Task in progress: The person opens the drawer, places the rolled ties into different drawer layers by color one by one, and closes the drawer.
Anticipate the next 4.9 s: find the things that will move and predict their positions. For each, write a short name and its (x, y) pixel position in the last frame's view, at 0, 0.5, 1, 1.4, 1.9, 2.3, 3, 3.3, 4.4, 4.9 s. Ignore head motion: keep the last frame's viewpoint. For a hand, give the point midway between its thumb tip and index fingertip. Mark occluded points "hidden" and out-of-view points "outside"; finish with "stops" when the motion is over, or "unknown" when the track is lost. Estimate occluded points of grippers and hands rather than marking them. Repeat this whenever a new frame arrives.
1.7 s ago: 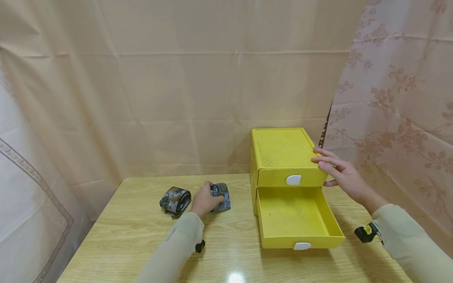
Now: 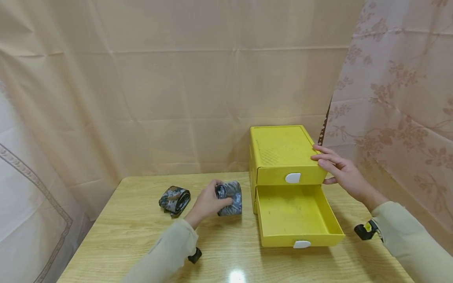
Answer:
blue-gray leaf-patterned rolled tie: (229, 198) (238, 199) (241, 199) (243, 199) (249, 200) (255, 202) (270, 210) (273, 214) (294, 222) (294, 218)
left hand: (230, 192) (238, 193) (241, 192) (244, 191) (249, 192) (254, 194) (269, 201) (272, 204) (294, 210) (294, 207)

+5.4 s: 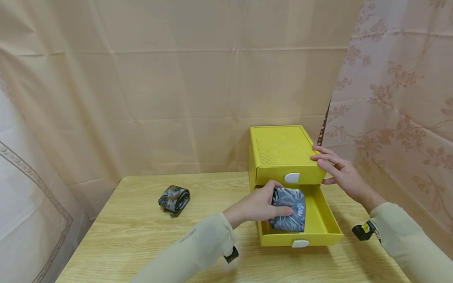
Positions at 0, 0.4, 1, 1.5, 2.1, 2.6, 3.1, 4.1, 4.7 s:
blue-gray leaf-patterned rolled tie: (289, 209) (293, 211) (297, 215) (297, 215) (298, 215) (295, 215) (295, 215) (292, 216) (290, 216)
left hand: (289, 201) (293, 202) (296, 206) (297, 206) (298, 206) (296, 205) (292, 206) (289, 224) (286, 224)

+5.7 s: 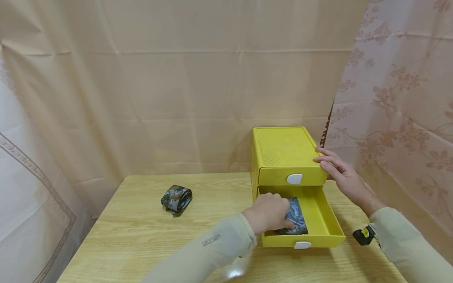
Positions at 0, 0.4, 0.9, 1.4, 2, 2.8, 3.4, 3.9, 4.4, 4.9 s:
left hand: (288, 224) (288, 224) (294, 216) (314, 230) (329, 273) (325, 272) (318, 259) (313, 254) stops

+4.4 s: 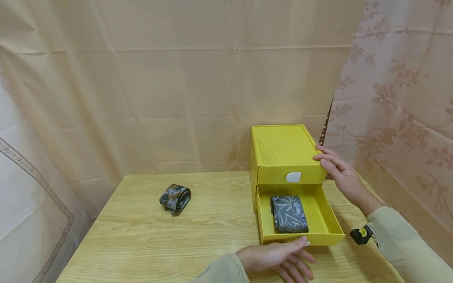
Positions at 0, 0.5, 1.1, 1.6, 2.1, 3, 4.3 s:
yellow drawer with white handle: (298, 216) (298, 217) (298, 216) (298, 216) (297, 213) (295, 209) (290, 200)
left hand: (310, 252) (312, 250) (313, 248) (313, 248) (311, 243) (307, 234) (300, 211)

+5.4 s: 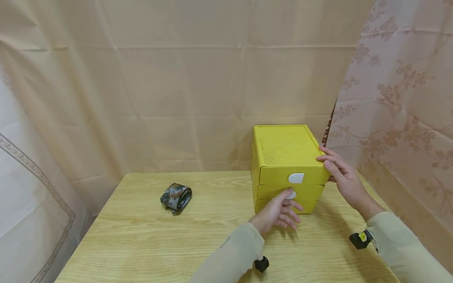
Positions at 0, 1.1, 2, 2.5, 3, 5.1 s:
left hand: (299, 199) (298, 200) (284, 208) (282, 210) (285, 210) (292, 212)
right hand: (322, 162) (322, 162) (321, 158) (312, 155) stops

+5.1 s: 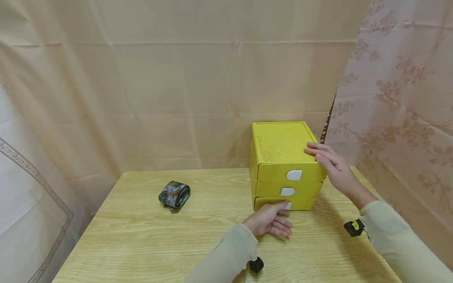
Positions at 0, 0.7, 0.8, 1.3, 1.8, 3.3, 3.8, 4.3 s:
yellow drawer with white handle: (285, 204) (285, 204) (285, 204) (286, 206) (286, 208) (289, 218) (291, 222) (293, 227)
left hand: (290, 209) (290, 210) (290, 210) (290, 213) (292, 216) (296, 237) (300, 249) (300, 258)

